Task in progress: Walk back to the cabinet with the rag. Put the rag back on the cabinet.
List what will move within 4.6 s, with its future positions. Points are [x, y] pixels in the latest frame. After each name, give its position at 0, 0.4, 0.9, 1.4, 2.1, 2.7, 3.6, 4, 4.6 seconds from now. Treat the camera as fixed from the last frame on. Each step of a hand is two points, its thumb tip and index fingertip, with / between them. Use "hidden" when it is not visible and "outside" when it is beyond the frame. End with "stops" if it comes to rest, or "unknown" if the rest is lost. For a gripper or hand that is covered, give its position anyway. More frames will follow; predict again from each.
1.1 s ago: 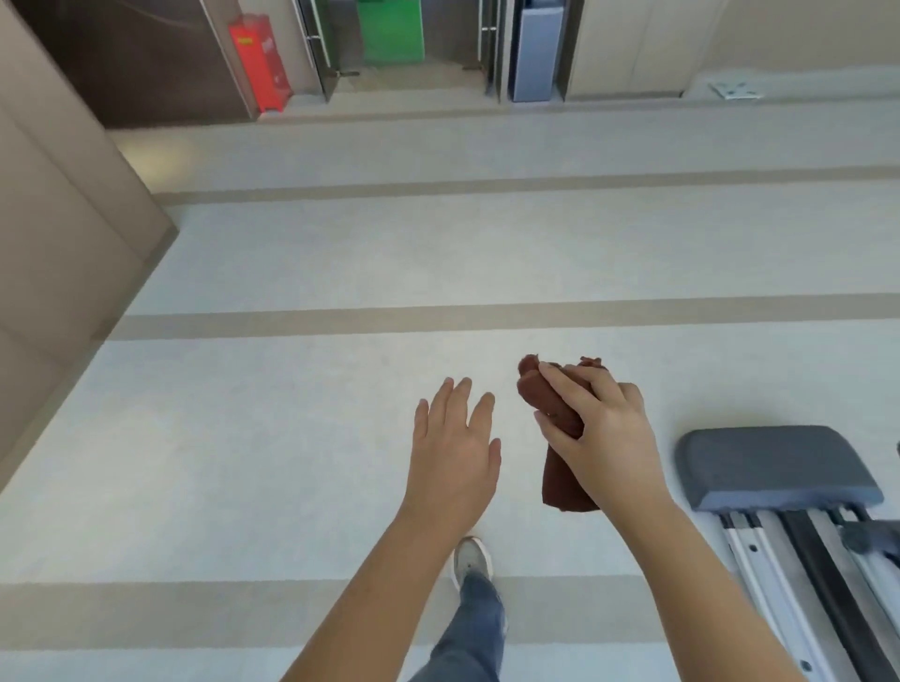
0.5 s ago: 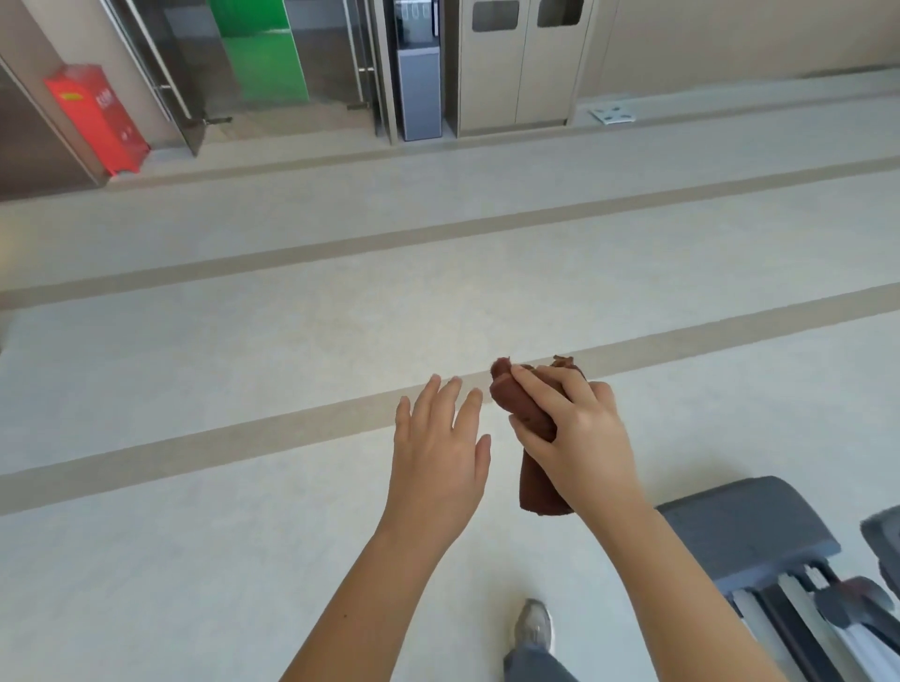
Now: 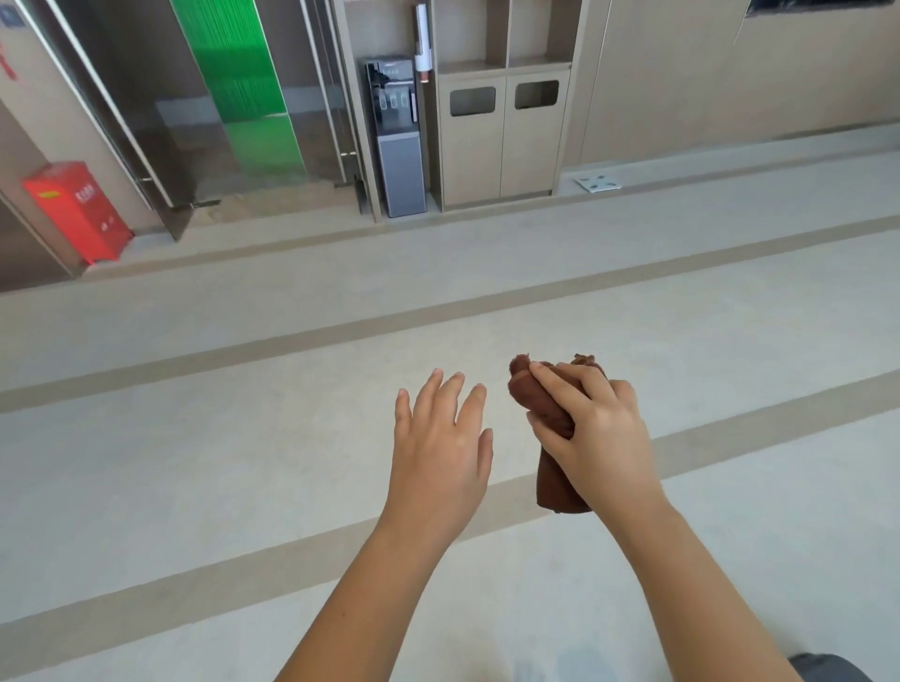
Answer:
brown rag: [555, 429] [529, 279] [489, 181] [490, 120] [426, 85] [410, 68] [391, 20] outside outside
left hand: [478, 434]/[473, 394] [489, 299]/[484, 273] [458, 196]/[453, 182] [472, 119]/[469, 108] [408, 86]/[403, 81] [394, 68]/[391, 62] [380, 20]/[377, 12] outside outside
right hand: [532, 413]/[533, 366] [514, 271]/[516, 241] [479, 178]/[479, 157] [484, 118]/[484, 102] [421, 83]/[419, 70] [405, 67]/[404, 55] [387, 18]/[387, 7] outside outside

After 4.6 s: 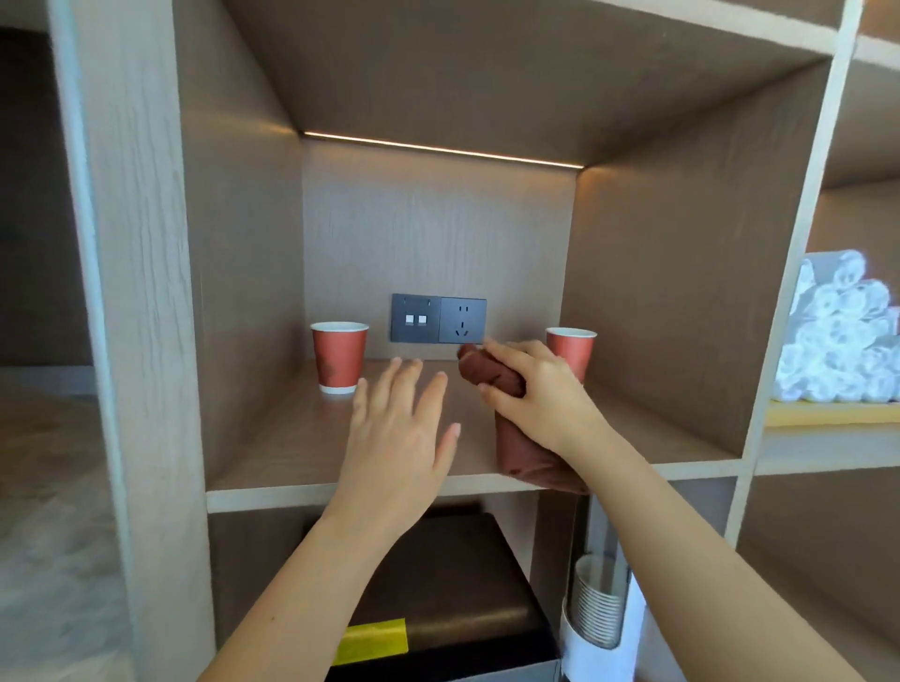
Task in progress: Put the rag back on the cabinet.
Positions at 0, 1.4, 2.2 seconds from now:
brown rag: [517, 418] [514, 413] [632, 406]
left hand: [455, 420]/[440, 368] [494, 454]/[471, 419] [567, 451]/[543, 422]
right hand: [480, 384]/[482, 334] [501, 446]/[488, 412] [633, 431]/[615, 409]

